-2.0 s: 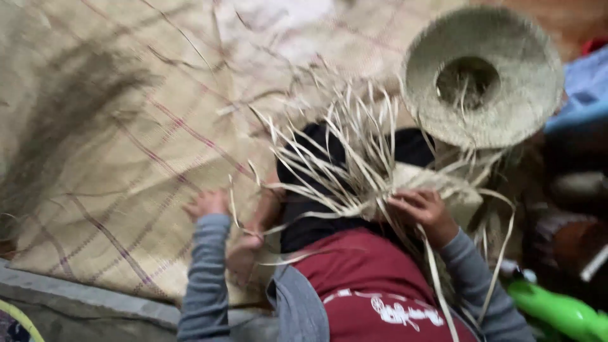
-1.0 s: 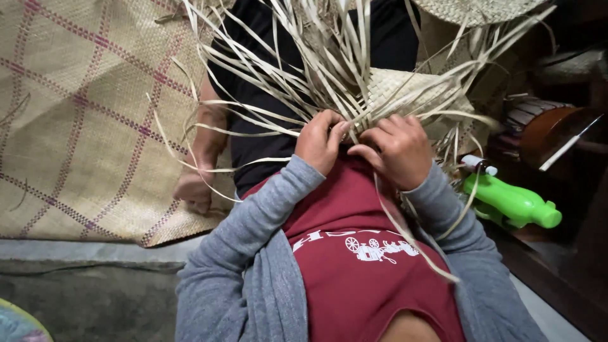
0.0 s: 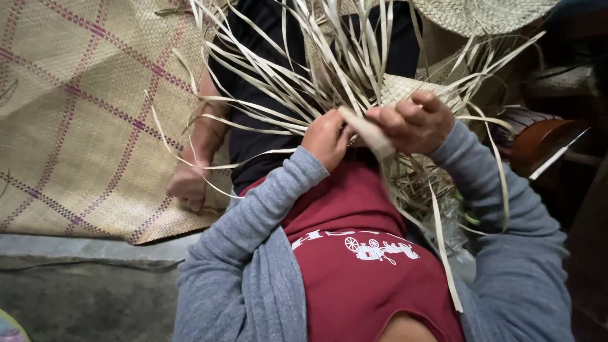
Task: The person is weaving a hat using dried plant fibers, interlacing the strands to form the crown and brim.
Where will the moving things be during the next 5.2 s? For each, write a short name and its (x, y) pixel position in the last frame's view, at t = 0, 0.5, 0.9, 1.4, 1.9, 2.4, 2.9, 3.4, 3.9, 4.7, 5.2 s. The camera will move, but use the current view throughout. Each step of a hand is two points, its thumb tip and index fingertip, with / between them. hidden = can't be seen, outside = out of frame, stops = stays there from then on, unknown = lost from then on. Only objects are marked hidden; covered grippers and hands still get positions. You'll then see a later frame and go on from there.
right hand: (368, 109)/(378, 119) (376, 126)/(368, 117) (383, 118)/(373, 111) (371, 116)/(377, 114) (388, 100)/(398, 100) (508, 53)/(502, 54) (355, 137)/(355, 113) (362, 132)/(363, 129) (367, 128)/(363, 122) (373, 141)/(368, 137) (370, 108)/(373, 106)

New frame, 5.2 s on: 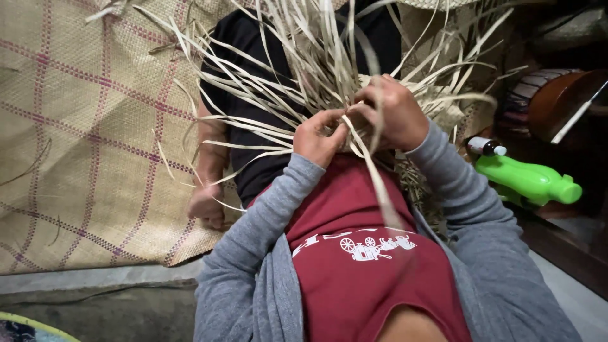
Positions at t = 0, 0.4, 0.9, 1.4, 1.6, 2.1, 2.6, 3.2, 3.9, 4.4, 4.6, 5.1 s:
partly woven straw hat with loose strands: (374, 108) (375, 110) (374, 111) (379, 112) (373, 111) (373, 106) (367, 99) (365, 101) stops
left hand: (347, 128)/(345, 116) (345, 122)/(346, 117) (354, 129)/(356, 126) (356, 129)/(356, 120) (344, 125)/(345, 123) (347, 105)/(342, 107) (342, 103)/(329, 112) (338, 113)/(338, 111) (346, 110)/(343, 104) (228, 118)/(225, 115) (122, 182)/(126, 176) (326, 118)/(319, 110)
right hand: (354, 104)/(357, 101) (359, 123)/(364, 115) (361, 140)/(365, 134) (371, 111)/(371, 105) (367, 125)/(369, 120) (341, 157)/(359, 117) outside (342, 105)/(344, 103) (341, 169)/(345, 104) (328, 150)/(326, 109) (326, 147)/(324, 109) (329, 149)/(333, 111)

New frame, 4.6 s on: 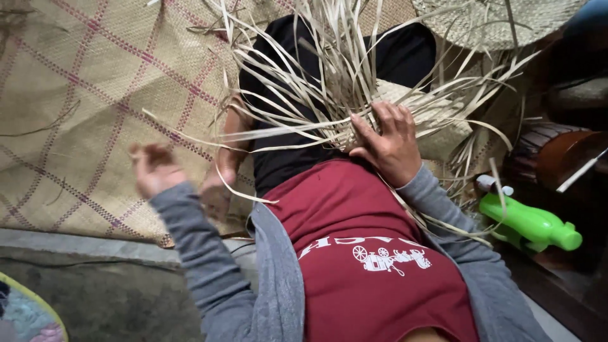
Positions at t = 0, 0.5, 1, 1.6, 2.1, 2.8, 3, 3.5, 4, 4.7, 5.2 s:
left hand: (137, 151)/(142, 146) (350, 124)/(343, 116) (348, 134)/(344, 133) (346, 133)/(343, 134) (347, 130)/(347, 130) (349, 131)/(351, 129) (349, 132)/(352, 129) (348, 132)/(352, 127) (349, 132)/(352, 128) (346, 132)/(345, 132) (347, 132)/(347, 126)
right hand: (345, 152)/(350, 115) (348, 154)/(359, 118) (359, 143)/(358, 128) (491, 172)/(478, 166) (354, 137)/(348, 140) (362, 141)/(358, 132) (364, 132)/(360, 129) (365, 124)/(364, 123) (361, 126)/(368, 122) (426, 78)/(440, 81) (405, 92)/(406, 95)

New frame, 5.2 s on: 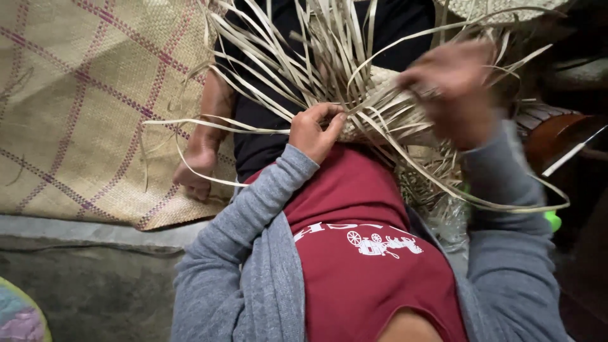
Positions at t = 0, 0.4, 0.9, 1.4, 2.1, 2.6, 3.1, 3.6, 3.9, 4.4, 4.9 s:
partly woven straw hat with loose strands: (382, 105) (378, 106) (379, 106) (380, 104) (383, 112) (396, 115) (397, 118) (395, 118) (392, 118) (392, 114) (387, 112)
left hand: (340, 119)/(341, 112) (338, 120)/(341, 109) (340, 119)/(340, 112) (343, 114)/(344, 109) (349, 112)/(353, 105) (361, 123)/(362, 116) (365, 139)/(360, 132) (362, 137)/(360, 123) (356, 118)/(358, 114) (355, 119)/(356, 115) (349, 118)/(354, 114)
right hand: (405, 76)/(406, 80) (342, 97)/(352, 92) (346, 96)/(352, 94) (363, 108)/(363, 102) (358, 100)/(365, 91) (366, 91)/(367, 87) (361, 94)/(366, 92) (362, 94)/(363, 93) (359, 90)/(364, 93) (376, 111)/(382, 100) (366, 109)/(381, 104)

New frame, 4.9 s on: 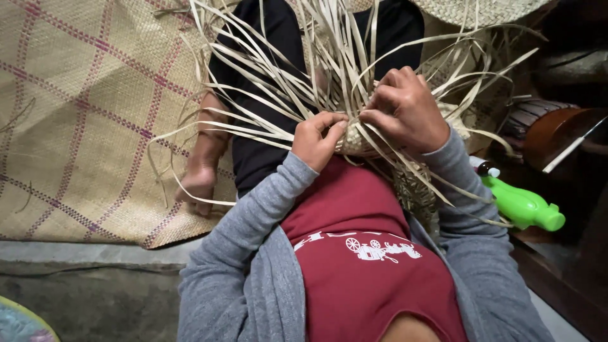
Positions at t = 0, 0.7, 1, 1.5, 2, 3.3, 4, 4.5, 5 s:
partly woven straw hat with loose strands: (382, 117) (384, 117) (382, 115) (380, 115) (383, 120) (384, 123) (382, 121) (386, 120) (410, 93)
left hand: (344, 125)/(349, 121) (347, 130)/(348, 127) (347, 129)/(348, 125) (348, 128)/(351, 124) (349, 128)/(351, 120) (360, 130)/(350, 140) (356, 127)/(351, 131) (367, 122)/(358, 132) (370, 99)/(367, 96)
right hand: (361, 115)/(375, 110) (358, 130)/(360, 117) (350, 119)/(351, 108) (358, 139)/(356, 133) (356, 122)/(360, 114) (370, 134)/(377, 133) (373, 134)/(380, 128) (373, 166)/(368, 140) (431, 212)/(440, 195)

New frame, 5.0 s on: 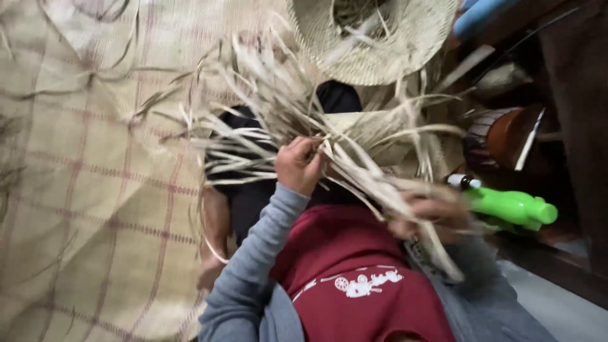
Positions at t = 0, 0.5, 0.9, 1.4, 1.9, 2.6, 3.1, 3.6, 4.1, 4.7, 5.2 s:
partly woven straw hat with loose strands: (347, 139) (336, 145) (333, 146) (332, 151) (339, 148) stops
left hand: (323, 152)/(320, 150) (326, 158)/(325, 155) (324, 162)/(324, 157) (328, 159)/(324, 155) (323, 166)/(322, 161) (226, 193)/(227, 197) (319, 172)/(317, 174) (316, 172)/(317, 172) stops
right hand: (399, 229)/(398, 212) (352, 178)/(350, 169) (323, 157)/(319, 154) (385, 201)/(376, 170) (317, 196)/(313, 163) (321, 191)/(315, 164) (320, 192)/(320, 165) (320, 179)/(315, 182) (338, 194)/(344, 184) (319, 173)/(320, 169) (333, 165)/(328, 163)

